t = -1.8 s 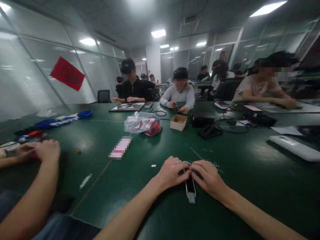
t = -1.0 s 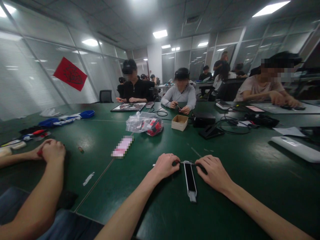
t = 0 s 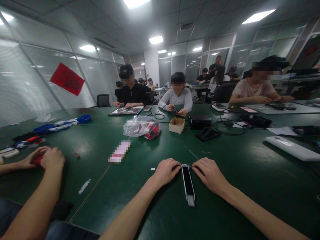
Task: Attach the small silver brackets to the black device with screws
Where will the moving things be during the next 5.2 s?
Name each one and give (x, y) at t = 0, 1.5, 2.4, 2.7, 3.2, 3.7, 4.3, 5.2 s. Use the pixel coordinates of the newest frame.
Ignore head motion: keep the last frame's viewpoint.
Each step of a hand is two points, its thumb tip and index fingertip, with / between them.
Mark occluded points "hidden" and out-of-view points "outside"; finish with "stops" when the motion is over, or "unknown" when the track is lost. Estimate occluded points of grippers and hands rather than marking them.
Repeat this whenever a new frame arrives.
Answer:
right hand: (195, 167)/(192, 168) (214, 163)/(210, 163) (211, 161)/(208, 162) (211, 160)/(209, 161) (215, 164)/(212, 164) (217, 165)/(213, 165) (218, 164)/(219, 167) (218, 163)/(221, 166)

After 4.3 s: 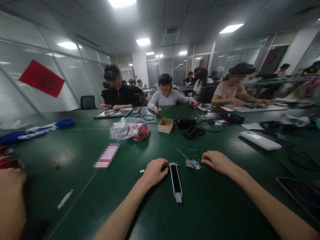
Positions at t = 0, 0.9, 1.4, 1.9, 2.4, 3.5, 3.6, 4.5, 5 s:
left hand: (167, 168)/(169, 165) (167, 168)/(169, 165) (167, 169)/(169, 164) (175, 171)/(176, 168) (178, 171)/(178, 168) (162, 161)/(164, 159) (162, 164)/(164, 161) (164, 167)/(166, 167) (164, 167)/(166, 167)
right hand: (203, 160)/(204, 162) (203, 159)/(205, 162) (197, 157)/(200, 160) (180, 170)/(178, 172) (180, 170)/(177, 172) (185, 163)/(183, 164) (185, 164)/(182, 163) (182, 165)/(181, 166) (182, 165)/(180, 165)

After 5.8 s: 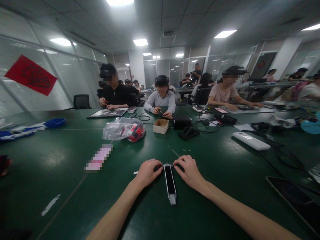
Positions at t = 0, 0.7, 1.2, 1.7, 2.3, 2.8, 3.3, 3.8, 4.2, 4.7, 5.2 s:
left hand: (162, 168)/(163, 168) (162, 168)/(163, 167) (162, 167)/(163, 167) (162, 167)/(163, 168) (162, 168)/(163, 167) (162, 168)/(163, 167) (161, 167)/(163, 161) (171, 173)/(173, 170) (165, 169)/(166, 167) (158, 169)/(159, 168) (160, 169)/(161, 168)
right hand: (176, 166)/(174, 166) (186, 156)/(184, 156) (194, 156)/(190, 155) (194, 160)/(192, 160) (193, 156)/(194, 159) (182, 164)/(180, 165) (179, 164)/(177, 165) (175, 169)/(173, 171) (175, 168)/(172, 166) stops

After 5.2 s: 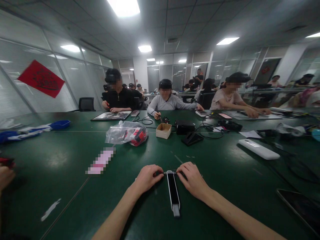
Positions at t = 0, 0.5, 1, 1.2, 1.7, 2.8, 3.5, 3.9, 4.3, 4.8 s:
small silver bracket: (194, 173) (194, 173) (194, 173) (194, 173) (193, 173) (206, 161) (207, 164) hidden hidden hidden
right hand: (180, 173)/(177, 174) (180, 173)/(177, 174) (193, 162)/(190, 162) (200, 160)/(198, 161) (196, 174)/(193, 170) (204, 161)/(205, 162) (207, 166)/(211, 167) (197, 168)/(197, 168) (195, 170)/(193, 171) (200, 169)/(198, 168)

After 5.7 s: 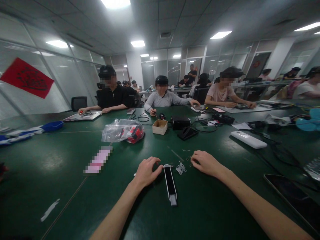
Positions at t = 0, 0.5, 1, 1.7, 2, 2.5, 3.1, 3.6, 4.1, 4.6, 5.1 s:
left hand: (162, 166)/(161, 163) (162, 165)/(161, 163) (161, 165)/(161, 163) (169, 172)/(170, 167) (172, 174)/(173, 171) (158, 168)/(158, 167) (159, 170)/(159, 169) stops
right hand: (193, 162)/(193, 164) (193, 163)/(192, 165) (191, 162)/(193, 163) (176, 167)/(176, 171) (173, 170)/(173, 175) (178, 164)/(176, 164) (176, 167)/(175, 168) stops

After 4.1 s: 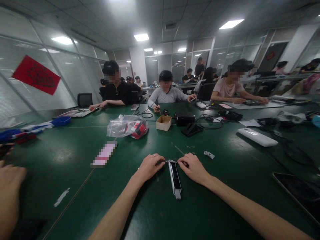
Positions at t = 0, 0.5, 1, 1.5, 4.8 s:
right hand: (178, 162)/(177, 164) (178, 162)/(176, 163) (177, 162)/(178, 164) (177, 162)/(177, 164) (192, 158)/(193, 160)

